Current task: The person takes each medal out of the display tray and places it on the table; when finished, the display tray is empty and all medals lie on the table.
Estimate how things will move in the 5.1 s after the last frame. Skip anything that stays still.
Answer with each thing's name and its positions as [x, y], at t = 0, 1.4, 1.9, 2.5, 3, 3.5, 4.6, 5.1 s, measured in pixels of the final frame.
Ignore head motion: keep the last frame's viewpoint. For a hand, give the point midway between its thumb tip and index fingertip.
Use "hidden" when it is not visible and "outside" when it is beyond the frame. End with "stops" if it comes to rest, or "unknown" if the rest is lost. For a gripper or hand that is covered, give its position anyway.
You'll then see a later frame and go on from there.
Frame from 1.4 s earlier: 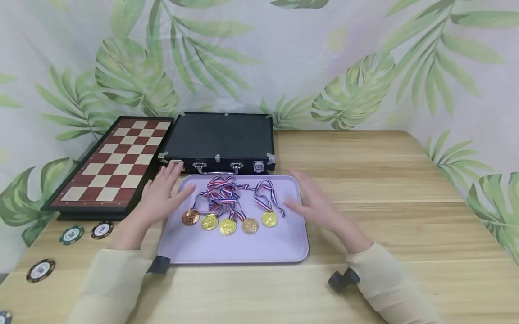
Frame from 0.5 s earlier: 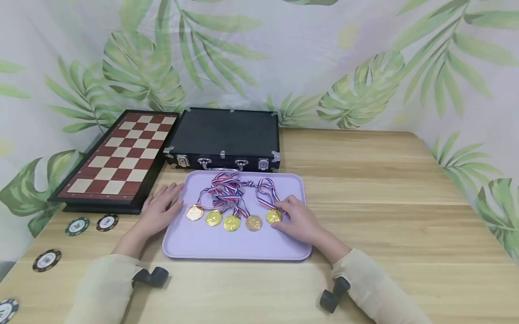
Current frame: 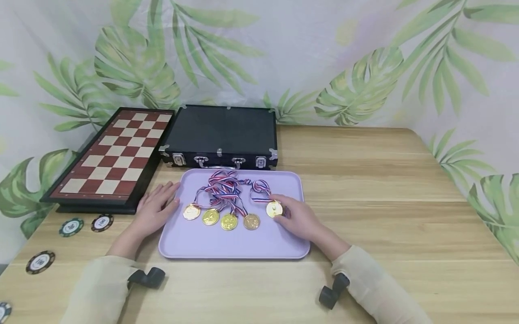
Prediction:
gold medal with striped ribbon: [274, 209] [338, 131] [340, 131] [327, 142] [317, 178] [315, 188] stops
right hand: [263, 206] [328, 131] [329, 127] [317, 140] [306, 175] [304, 186] [243, 214] [236, 220]

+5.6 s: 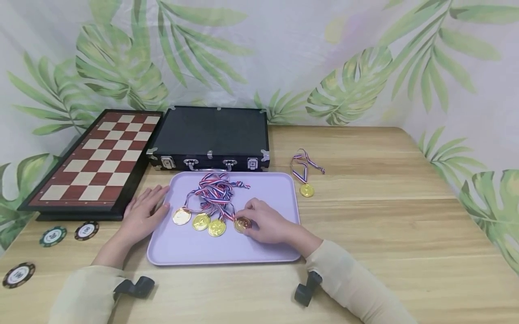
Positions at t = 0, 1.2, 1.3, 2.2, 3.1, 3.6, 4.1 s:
bronze medal with striped ribbon: [242, 224] [249, 215] [251, 216] [288, 174] [367, 116] [340, 112] [323, 167]
right hand: [231, 223] [236, 215] [238, 213] [275, 172] [353, 110] [328, 111] [312, 164]

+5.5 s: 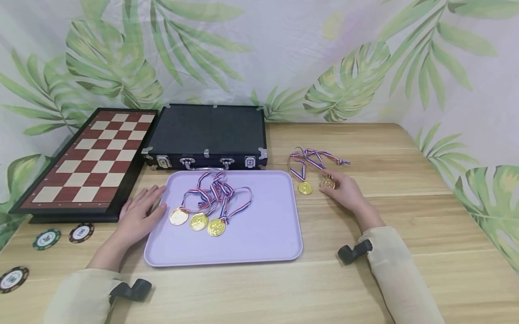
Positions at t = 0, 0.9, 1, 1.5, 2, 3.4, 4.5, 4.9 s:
gold medal with striped ribbon: [216, 227] [216, 227] [216, 227] [216, 227] [216, 228] [264, 187] [374, 124] [354, 123]
right hand: [310, 178] [306, 180] [300, 178] [220, 213] [205, 225] [253, 186] [360, 123] [342, 121]

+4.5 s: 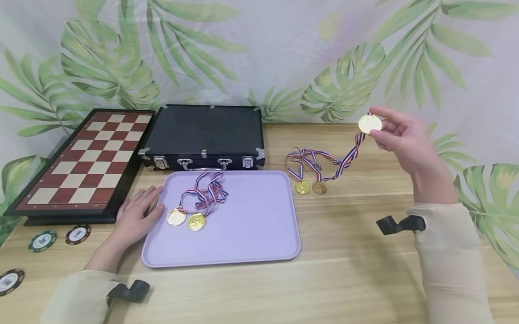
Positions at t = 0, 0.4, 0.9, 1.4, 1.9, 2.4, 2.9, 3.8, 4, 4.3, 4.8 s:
gold medal with striped ribbon: [370, 124] [350, 123] [334, 159] [337, 182] [337, 186] stops
gold medal with striped ribbon: [196, 222] [196, 222] [196, 222] [196, 222] [196, 222] [196, 222] [196, 222] [197, 223] [198, 223] [199, 225] [222, 212]
right hand: [357, 123] [338, 121] [324, 157] [325, 179] [325, 183] [316, 176] [224, 195] [185, 224] [186, 223] [188, 225] [210, 208]

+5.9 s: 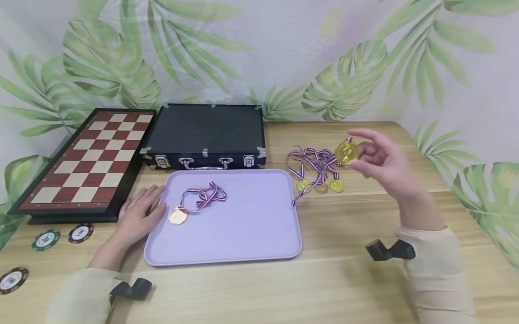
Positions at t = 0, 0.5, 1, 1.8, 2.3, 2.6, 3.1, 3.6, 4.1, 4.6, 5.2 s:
gold medal with striped ribbon: [346, 153] [374, 133] [369, 109] [348, 169] [352, 183] stops
bronze medal with striped ribbon: [178, 215] [178, 215] [178, 215] [178, 215] [178, 215] [178, 215] [178, 215] [178, 215] [178, 215] [183, 219] [191, 223]
right hand: [339, 149] [363, 130] [358, 108] [339, 167] [342, 181] [344, 183] [326, 167] [211, 194] [169, 212] [172, 219] [178, 219]

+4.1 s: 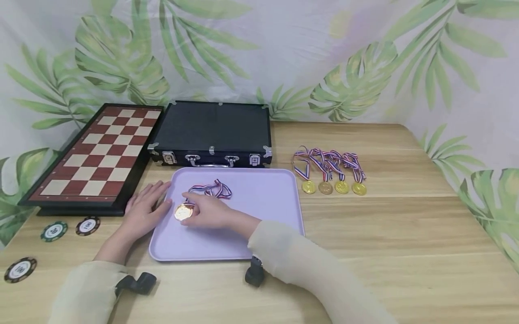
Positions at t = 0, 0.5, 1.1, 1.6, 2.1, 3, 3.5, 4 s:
bronze medal with striped ribbon: [183, 212] [187, 216] [196, 220] [263, 197] [346, 159] [407, 119] [386, 137] hidden
right hand: [174, 208] [177, 216] [183, 215] [252, 193] [336, 158] [393, 118] [373, 135] unknown

